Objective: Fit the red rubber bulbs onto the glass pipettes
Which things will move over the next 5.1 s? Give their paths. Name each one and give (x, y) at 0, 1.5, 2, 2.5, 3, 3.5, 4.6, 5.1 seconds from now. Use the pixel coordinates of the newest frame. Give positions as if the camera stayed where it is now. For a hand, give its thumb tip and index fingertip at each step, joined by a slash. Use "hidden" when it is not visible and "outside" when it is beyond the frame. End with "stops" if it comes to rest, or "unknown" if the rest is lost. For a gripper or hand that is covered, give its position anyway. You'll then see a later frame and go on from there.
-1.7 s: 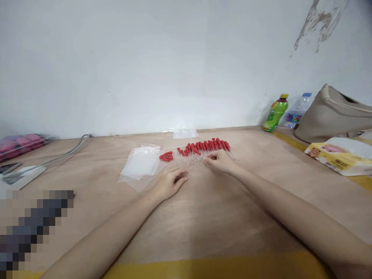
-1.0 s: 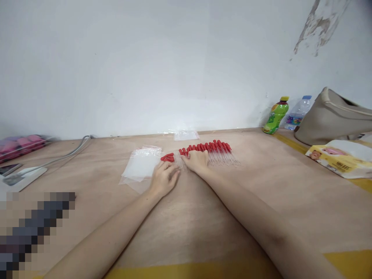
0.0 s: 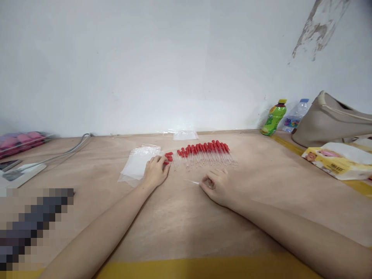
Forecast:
clear glass pipette: (197, 183) (201, 176) (197, 174) (197, 178) (197, 181) (198, 177) (197, 178) (209, 162)
red rubber bulb: (166, 162) (191, 177) (186, 174) (187, 174) (189, 181) (187, 177) (186, 178) (189, 162)
left hand: (169, 164)/(169, 162) (192, 179)/(193, 176) (192, 176)/(192, 173) (192, 176)/(190, 175) (192, 184)/(194, 182) (191, 179)/(192, 179) (193, 181)/(194, 177) (189, 183)/(194, 178)
right hand: (201, 182)/(203, 182) (203, 177)/(197, 175) (203, 178)/(198, 177) (200, 181)/(197, 182) (206, 181)/(202, 183) (207, 177)/(204, 179) (201, 179)/(200, 184) (212, 164)/(210, 164)

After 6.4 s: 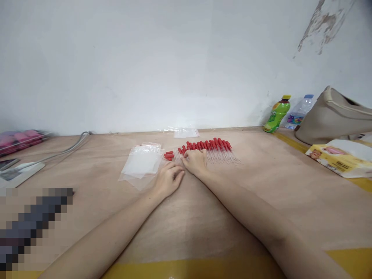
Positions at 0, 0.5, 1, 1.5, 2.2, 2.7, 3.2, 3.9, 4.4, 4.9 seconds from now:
clear glass pipette: (180, 159) (180, 160) (179, 162) (191, 178) (199, 179) (200, 178) (204, 170) (200, 175) (201, 180) (199, 176)
red rubber bulb: (169, 159) (169, 159) (169, 160) (168, 159) (168, 158) (160, 155) (192, 180) (190, 176) (193, 181) (187, 175)
left hand: (183, 172)/(185, 170) (173, 164)/(174, 159) (173, 164)/(172, 160) (173, 165)/(172, 160) (169, 163)/(168, 163) (158, 158)/(162, 151) (193, 182)/(198, 180) (193, 176)/(196, 176) (196, 182)/(197, 182) (193, 178)/(193, 173)
right hand: (182, 157)/(185, 159) (180, 159)/(183, 163) (179, 161)/(181, 165) (193, 179)/(191, 181) (204, 180)/(206, 183) (205, 179)/(208, 183) (209, 172)/(207, 173) (206, 178)/(203, 178) (206, 180)/(203, 181) (205, 178)/(202, 175)

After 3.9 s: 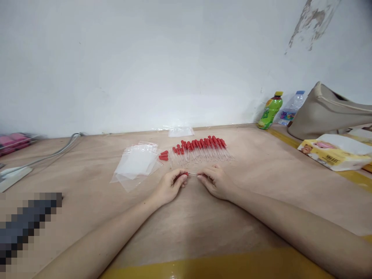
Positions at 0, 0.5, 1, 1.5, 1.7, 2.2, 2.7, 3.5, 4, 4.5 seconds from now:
clear glass pipette: (194, 174) (195, 179) (193, 176) (194, 179) (195, 179) (195, 180) (194, 177) (199, 161) (187, 155) (185, 153)
red rubber bulb: (184, 176) (187, 181) (181, 175) (183, 180) (183, 180) (185, 181) (181, 177) (192, 153) (183, 145) (183, 143)
left hand: (187, 176)/(190, 175) (190, 182)/(191, 181) (187, 178)/(187, 172) (190, 182)/(190, 181) (191, 183)/(191, 182) (192, 184)/(193, 182) (190, 179)/(192, 178) (171, 168)/(167, 160) (174, 168)/(171, 161) (173, 168)/(171, 162)
right hand: (200, 177)/(197, 177) (200, 179)/(197, 180) (199, 177)/(196, 175) (201, 178)/(199, 182) (200, 180)/(198, 183) (199, 179)/(202, 186) (198, 180)/(194, 180) (203, 170)/(200, 163) (187, 158)/(185, 153) (183, 152)/(183, 152)

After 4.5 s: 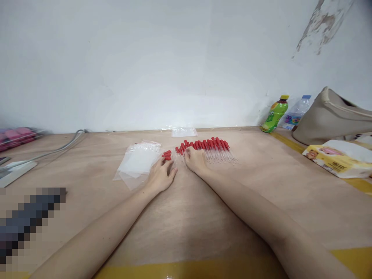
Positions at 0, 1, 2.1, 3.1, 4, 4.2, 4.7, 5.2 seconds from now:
clear glass pipette: (177, 159) (178, 160) (190, 182) (197, 186) (199, 178) (198, 178) stops
red rubber bulb: (167, 159) (166, 158) (167, 160) (180, 175) (189, 177) (189, 177) stops
left hand: (176, 168)/(174, 161) (174, 167)/(172, 157) (172, 164)/(171, 161) (184, 175)/(185, 174) (191, 179)/(195, 177) (191, 179)/(194, 177) (189, 178)/(192, 179) (191, 181)/(194, 180)
right hand: (186, 152)/(186, 152) (179, 161)/(181, 165) (203, 191)/(199, 193) (208, 185)/(211, 187) (206, 180)/(203, 181) (206, 180)/(203, 181) (201, 178)/(199, 179) (201, 179)/(201, 182)

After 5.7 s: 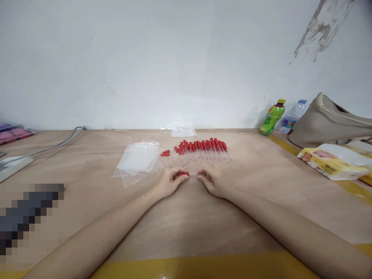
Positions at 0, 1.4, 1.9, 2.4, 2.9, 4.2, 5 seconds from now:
clear glass pipette: (194, 174) (196, 177) (197, 174) (200, 160) (187, 153) hidden hidden
red rubber bulb: (184, 174) (185, 177) (188, 172) (192, 155) (185, 144) hidden hidden
clear glass pipette: (173, 159) (173, 159) (173, 159) (173, 159) (173, 159) (177, 160) (184, 174)
left hand: (188, 176)/(189, 175) (189, 180)/(191, 177) (185, 172)/(185, 166) (180, 171)/(180, 164) (180, 170)/(178, 164) (182, 173)/(182, 172) (174, 166)/(172, 154)
right hand: (199, 177)/(199, 177) (198, 179)/(198, 180) (200, 174)/(196, 175) (202, 160)/(199, 159) (186, 150)/(184, 149) (178, 160)/(183, 161) (182, 175)/(188, 172)

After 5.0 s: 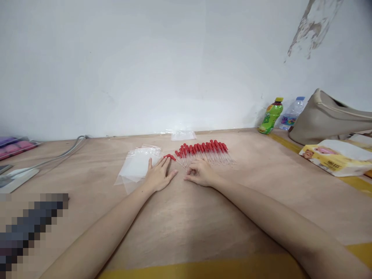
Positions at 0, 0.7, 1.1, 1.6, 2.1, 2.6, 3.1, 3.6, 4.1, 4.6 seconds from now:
clear glass pipette: (185, 177) (197, 181) (198, 175) (195, 174) (195, 180) (196, 176) (196, 180) (196, 181) (197, 176) (197, 155)
red rubber bulb: hidden hidden (177, 169) (184, 175) (186, 180) (184, 178) (185, 181) (185, 181) (187, 175) (193, 150)
left hand: (176, 170)/(173, 158) (173, 168)/(171, 165) (178, 171)/(179, 166) (187, 177)/(189, 174) (187, 181)/(191, 181) (188, 180)/(189, 176) (191, 184)/(191, 182) (191, 184)/(191, 182) (185, 178)/(185, 169) (182, 175)/(180, 168)
right hand: (184, 179)/(190, 176) (200, 182)/(205, 181) (204, 175)/(205, 177) (201, 178)/(197, 176) (200, 179)/(197, 182) (203, 176)/(200, 176) (202, 179)/(202, 183) (198, 179)/(201, 186) (201, 175)/(199, 179) (199, 153)/(201, 158)

